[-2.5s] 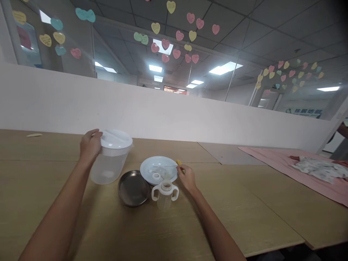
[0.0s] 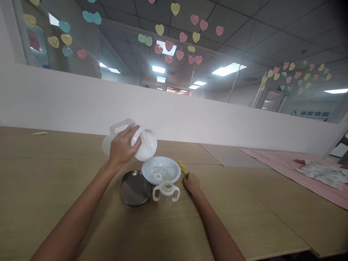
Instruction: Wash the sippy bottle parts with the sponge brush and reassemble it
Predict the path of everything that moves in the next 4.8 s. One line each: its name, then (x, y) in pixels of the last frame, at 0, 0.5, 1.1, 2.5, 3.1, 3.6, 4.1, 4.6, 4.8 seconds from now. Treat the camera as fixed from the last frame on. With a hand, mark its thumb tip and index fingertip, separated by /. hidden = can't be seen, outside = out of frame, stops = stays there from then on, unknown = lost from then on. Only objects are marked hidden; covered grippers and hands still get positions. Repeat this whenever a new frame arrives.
translucent pitcher with white lid: (130, 144) (144, 153) (144, 153) (112, 156) (108, 158) stops
yellow sponge brush with green handle: (183, 170) (184, 171) (184, 171) (184, 171) (183, 170) (188, 166) (190, 158) (181, 157) (175, 160)
left hand: (139, 138)/(139, 127) (151, 143)/(153, 132) (158, 151)/(162, 138) (102, 134)/(75, 128) (128, 127)/(121, 115) (161, 177)/(166, 177) (160, 179)/(165, 177) (163, 165)/(164, 168) (163, 157)/(163, 159)
right hand: (187, 178)/(187, 179) (186, 178)/(187, 179) (186, 178)/(187, 179) (186, 178)/(187, 179) (187, 178)/(187, 178) (190, 174)/(190, 175) (192, 168)/(191, 168) (183, 168)/(182, 169) (180, 170)/(179, 172)

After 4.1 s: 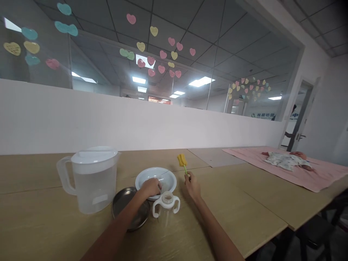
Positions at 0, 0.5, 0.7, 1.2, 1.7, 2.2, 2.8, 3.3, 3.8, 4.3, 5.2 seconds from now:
yellow sponge brush with green handle: (184, 165) (175, 165) (170, 169) (170, 167) (168, 174) (169, 172) (174, 172) (177, 166) (175, 174) (173, 175) (171, 174)
bottle straw with white weighted ball: hidden (160, 175) (158, 173) (157, 168) (153, 167) (153, 165) (131, 198) (126, 207) hidden hidden (133, 204)
clear bottle cap: hidden hidden hidden hidden hidden hidden hidden hidden hidden (159, 181) (163, 169)
left hand: (157, 193)/(161, 190) (159, 177)/(160, 179) (158, 168)/(158, 170) (159, 160)/(160, 162) (156, 158)/(157, 160) (154, 155)/(156, 157) (135, 190)/(137, 185) (138, 191)/(136, 192) (159, 182)/(159, 179) (158, 185)/(158, 175) (163, 163)/(161, 176)
right hand: (187, 175)/(185, 175) (180, 176)/(178, 177) (177, 179)/(176, 181) (177, 178)/(173, 173) (178, 182)/(175, 178) (178, 183)/(175, 178) (182, 181)/(180, 178) (186, 179)/(184, 174) (190, 177)/(184, 174) (187, 178)/(183, 178) (186, 181)/(184, 181)

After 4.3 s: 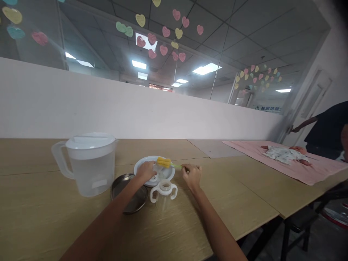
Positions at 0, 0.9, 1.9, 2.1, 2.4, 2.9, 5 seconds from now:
yellow sponge brush with green handle: (170, 165) (168, 163) (174, 161) (175, 162) (172, 160) (173, 160) (176, 157)
clear bottle cap: (157, 169) (160, 158) (169, 156) (171, 158) (167, 156) (167, 155) (123, 186)
left hand: (155, 173)/(156, 164) (160, 152)/(158, 165) (167, 164)/(171, 156) (166, 165)/(172, 155) (163, 162)/(167, 152) (164, 161)/(168, 149) (130, 185)/(127, 178)
right hand: (184, 168)/(181, 168) (183, 171)/(181, 170) (186, 169)/(184, 170) (186, 170)/(184, 172) (182, 167)/(184, 168) (183, 169)/(184, 171) (182, 165)/(187, 171)

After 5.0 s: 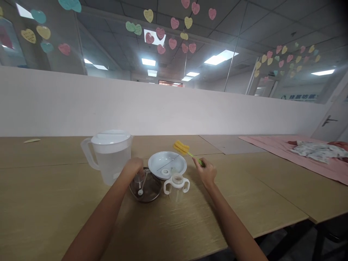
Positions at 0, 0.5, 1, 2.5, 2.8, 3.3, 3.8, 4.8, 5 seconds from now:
yellow sponge brush with green handle: (187, 152) (187, 151) (186, 153) (188, 153) (188, 152) (182, 156) (179, 161) (183, 158) (183, 158)
clear silicone nipple: (174, 170) (174, 169) (172, 154) (169, 149) (169, 148) (167, 150) (166, 153) (151, 180) (149, 185)
left hand: (145, 176)/(142, 170) (174, 171)/(178, 168) (169, 153)/(168, 147) (170, 145)/(166, 131) (169, 144)/(166, 133) (167, 146)/(168, 135) (166, 147)/(172, 140) (153, 176)/(157, 172) (158, 166)/(161, 169)
right hand: (194, 159)/(199, 165) (194, 159)/(199, 165) (194, 160)/(199, 167) (193, 160)/(197, 167) (194, 161)/(197, 167) (191, 162)/(195, 167) (189, 166)/(194, 169) (192, 163)/(197, 168) (192, 163)/(197, 167)

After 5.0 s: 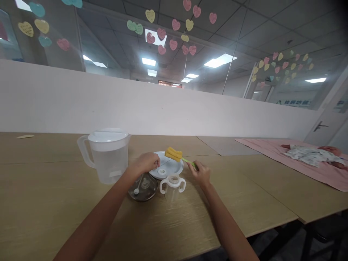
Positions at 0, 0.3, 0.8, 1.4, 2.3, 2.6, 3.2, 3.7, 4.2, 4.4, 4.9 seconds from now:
yellow sponge brush with green handle: (180, 158) (180, 158) (183, 158) (181, 159) (184, 154) (182, 156) (184, 154) (193, 147) (177, 157) (172, 160) (172, 161)
white screw collar ring: (162, 172) (163, 172) (167, 156) (168, 147) (153, 151) (144, 180) (146, 184) stops
clear sippy bottle with white handles: (172, 186) (172, 186) (172, 186) (172, 186) (172, 186) (172, 186) (173, 187) (170, 165) (156, 155) stops
left hand: (155, 165)/(158, 168) (165, 172)/(160, 177) (168, 158)/(169, 159) (166, 148)/(167, 148) (154, 156)/(154, 152) (149, 179)/(143, 180) (177, 178)/(175, 172) (177, 169)/(177, 155) (161, 158)/(165, 148) (162, 161)/(167, 155) (160, 159)/(167, 155)
right hand: (189, 164)/(194, 168) (189, 164)/(194, 168) (191, 163)/(195, 168) (189, 164)/(193, 169) (190, 162)/(195, 168) (190, 163)/(195, 169) (190, 162)/(196, 168) (199, 161)/(198, 161) (190, 166)/(190, 164) (184, 168)/(185, 165) (185, 167)/(186, 165)

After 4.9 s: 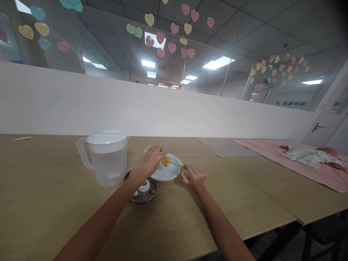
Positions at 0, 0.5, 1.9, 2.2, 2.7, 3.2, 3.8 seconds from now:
yellow sponge brush with green handle: (170, 162) (177, 166) (186, 165) stops
bottle straw with white weighted ball: (136, 191) hidden hidden hidden hidden (137, 185) (152, 155)
clear sippy bottle with white handles: (155, 157) (154, 158) (174, 185) (170, 187) stops
thin wire straw brush: (160, 165) (160, 165) (160, 165) (160, 165) (154, 167) (165, 142) (182, 117)
left hand: (158, 161)/(166, 156) (159, 161)/(165, 158) (181, 187)/(182, 165) (177, 193)/(179, 170) unknown
right hand: (184, 169)/(185, 167) (194, 165)/(194, 169) (196, 171)/(196, 174) (195, 164)/(194, 165) (166, 166)/(162, 166) (169, 151)/(167, 150) (167, 134)/(166, 134)

